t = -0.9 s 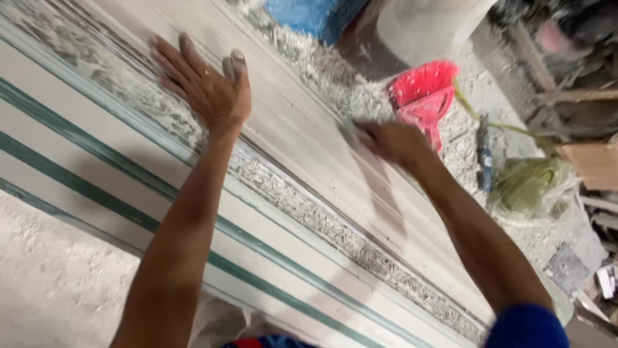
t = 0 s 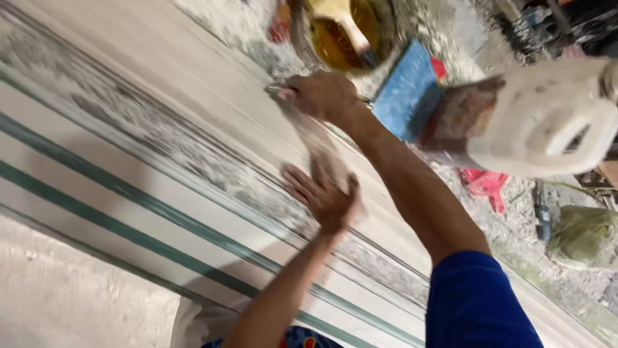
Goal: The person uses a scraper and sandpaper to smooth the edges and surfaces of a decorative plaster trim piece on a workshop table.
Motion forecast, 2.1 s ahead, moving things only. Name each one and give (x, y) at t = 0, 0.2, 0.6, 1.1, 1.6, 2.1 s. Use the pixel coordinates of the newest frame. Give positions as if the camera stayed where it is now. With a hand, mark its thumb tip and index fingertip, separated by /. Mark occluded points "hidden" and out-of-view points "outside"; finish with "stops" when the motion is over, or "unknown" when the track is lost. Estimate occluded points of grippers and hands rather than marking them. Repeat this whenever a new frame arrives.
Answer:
small metal scraper: (277, 91) (254, 69) (289, 87) (253, 59) outside outside
left hand: (354, 171)/(318, 153) (340, 175)/(307, 150) (142, 14)/outside (168, 32)/(108, 14) (191, 61)/(141, 27) outside
right hand: (288, 89)/(295, 88) (268, 70)/(281, 76) (291, 91)/(298, 83) (240, 61)/(266, 69) outside outside

